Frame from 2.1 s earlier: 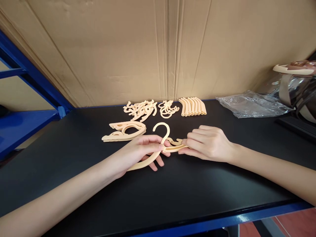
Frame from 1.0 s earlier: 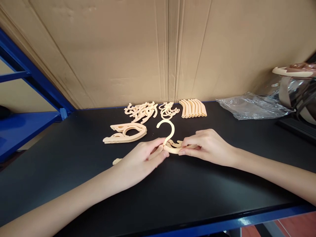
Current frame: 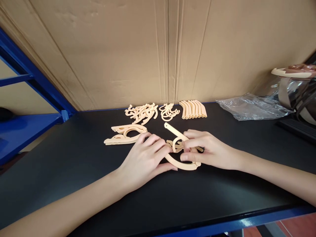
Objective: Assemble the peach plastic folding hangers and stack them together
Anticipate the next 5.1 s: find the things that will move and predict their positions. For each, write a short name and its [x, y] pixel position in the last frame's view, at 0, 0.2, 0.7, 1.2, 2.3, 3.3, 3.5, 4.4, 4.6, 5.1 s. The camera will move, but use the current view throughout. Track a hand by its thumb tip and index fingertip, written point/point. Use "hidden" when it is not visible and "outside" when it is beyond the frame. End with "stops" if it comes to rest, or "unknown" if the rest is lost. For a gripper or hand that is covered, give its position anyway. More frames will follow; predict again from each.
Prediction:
peach folding hanger body with hook: [184, 149] [181, 151] [187, 124] [186, 130] [185, 130] [183, 138] [183, 141] [184, 133] [185, 133] [186, 138]
peach notched hanger arm extension: [178, 144] [178, 144] [178, 144] [183, 151] [162, 157] [154, 144] [156, 143] [162, 141] [164, 141] [163, 149]
left hand: [178, 165]/[170, 152] [178, 162]/[167, 151] [173, 161]/[180, 144] [168, 154]/[176, 152] [156, 138]/[159, 143] [160, 143]/[155, 144] [158, 142]/[152, 150] [160, 139]/[153, 152] [163, 141]/[159, 151] [175, 158]/[156, 156]
right hand: [181, 160]/[192, 160] [180, 178]/[189, 169] [191, 141]/[198, 138] [193, 143]/[193, 140] [191, 138]/[190, 138] [190, 136]/[193, 138] [188, 139]/[194, 139] [184, 147]/[177, 136] [184, 148]/[176, 133] [182, 153]/[177, 134]

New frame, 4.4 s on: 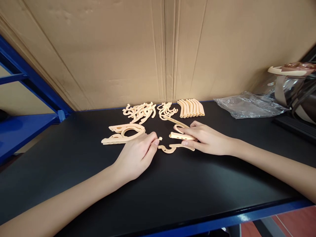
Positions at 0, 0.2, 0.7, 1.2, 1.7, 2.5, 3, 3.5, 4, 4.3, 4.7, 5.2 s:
peach folding hanger body with hook: [182, 131] [182, 132] [183, 137] [186, 135] [189, 131] [180, 132] [184, 135] [180, 138] stops
peach notched hanger arm extension: [159, 140] [161, 140] [160, 147] [163, 156] [165, 162] [162, 154] [163, 158] [159, 152] [158, 152] [156, 146] [154, 141] [156, 144]
left hand: [157, 138]/[151, 151] [161, 139]/[156, 150] [172, 156]/[153, 155] [168, 157]/[165, 158] [171, 164]/[161, 169] [160, 150]/[159, 157] [158, 150]/[160, 157] [158, 149]/[158, 155] [158, 149]/[158, 154] [162, 146]/[158, 150] [161, 141]/[149, 149] [167, 148]/[150, 152]
right hand: [181, 146]/[175, 135] [182, 146]/[173, 131] [179, 151]/[174, 133] [181, 155]/[175, 139] [182, 164]/[176, 141] [179, 146]/[173, 127] [187, 129]/[181, 123] [189, 136]/[188, 149] [181, 156]/[182, 145] [181, 154]/[186, 149] [184, 152]/[186, 148] [184, 154]/[185, 150]

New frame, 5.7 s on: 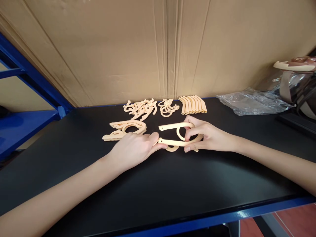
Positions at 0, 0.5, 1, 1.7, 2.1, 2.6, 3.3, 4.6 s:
peach folding hanger body with hook: [181, 134] [181, 137] [183, 132] [195, 122] [191, 130] [190, 128] [184, 132] [167, 149]
peach notched hanger arm extension: [156, 142] hidden hidden hidden [150, 126] [167, 126] [159, 139] [162, 131]
peach notched hanger arm extension: [175, 148] [175, 148] [175, 148] [175, 148] [175, 148] [175, 148] [175, 148] [188, 140]
left hand: [167, 146]/[148, 147] [168, 149]/[155, 145] [164, 146]/[161, 145] [156, 140]/[166, 138] [175, 164]/[165, 161] [159, 157]/[185, 145] [160, 137]/[160, 134] [162, 141]/[167, 139]
right hand: [187, 152]/[189, 148] [189, 153]/[194, 151] [189, 145]/[185, 138] [196, 111]/[191, 117] [189, 122]/[188, 126] [187, 127]/[187, 133] [189, 136]/[188, 143] [185, 143]/[172, 126]

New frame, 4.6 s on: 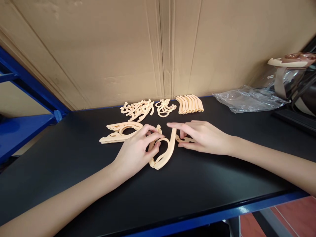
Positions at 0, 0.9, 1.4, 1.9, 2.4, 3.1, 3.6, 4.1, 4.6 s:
peach folding hanger body with hook: [163, 150] [162, 148] [165, 145] [164, 140] [165, 140] [166, 141] [167, 142] [168, 143] [168, 145]
peach notched hanger arm extension: [184, 140] [188, 134] [192, 143] [185, 136] [183, 136] [185, 140] [184, 142] [183, 144] [183, 147]
left hand: [159, 142]/[164, 140] [167, 157]/[167, 154] [167, 153]/[160, 159] [165, 148]/[159, 152] [166, 148]/[170, 149] [165, 149]/[174, 145] [166, 150]/[172, 148] [167, 151]/[170, 153] [168, 153]/[170, 155]
right hand: [182, 143]/[168, 127] [185, 136]/[192, 137] [182, 139]/[188, 141] [179, 141]/[180, 145] [178, 143]/[190, 146] [180, 147]/[192, 149] [180, 149]/[189, 148] [180, 151]/[189, 147] [181, 152]/[192, 146]

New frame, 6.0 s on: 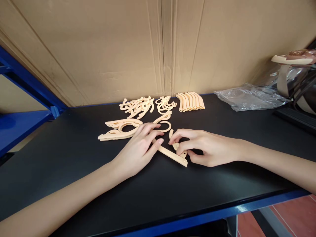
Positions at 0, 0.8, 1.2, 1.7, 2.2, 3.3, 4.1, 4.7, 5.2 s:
peach folding hanger body with hook: [163, 140] [165, 141] [167, 152] [175, 148] [175, 146] [173, 136] [170, 135] [125, 125] [125, 127]
peach notched hanger arm extension: [165, 118] [172, 122] [160, 138] [164, 142] [167, 151] [161, 143] [158, 143] hidden hidden
peach notched hanger arm extension: [176, 145] [182, 156] [173, 149] [174, 136] [165, 140] hidden hidden hidden hidden
left hand: [161, 139]/[165, 136] [154, 139]/[166, 132] [149, 140]/[165, 133] [156, 144]/[167, 134] [168, 158]/[170, 133] [160, 148]/[168, 126] [160, 148]/[167, 125] [124, 130]/[124, 113] [123, 130]/[126, 114]
right hand: [189, 153]/[182, 162] [181, 169]/[178, 162] [188, 140]/[175, 147] [181, 134]/[179, 135] [178, 145]/[169, 138] [184, 133]/[192, 139] [185, 124]/[181, 136] [182, 130]/[179, 135] [181, 130]/[179, 136]

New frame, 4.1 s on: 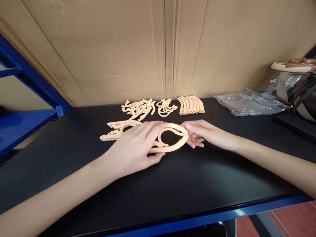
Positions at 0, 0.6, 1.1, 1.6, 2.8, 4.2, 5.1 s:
peach folding hanger body with hook: [169, 138] [128, 126] stops
left hand: [160, 149]/[167, 127] [126, 131]/[127, 115] [125, 131]/[128, 115] [121, 137]/[126, 115] [121, 137]/[125, 115] [122, 132]/[123, 111] [140, 110]/[135, 112]
right hand: [184, 127]/[181, 139] [181, 132]/[179, 138] [181, 133]/[179, 138] unknown

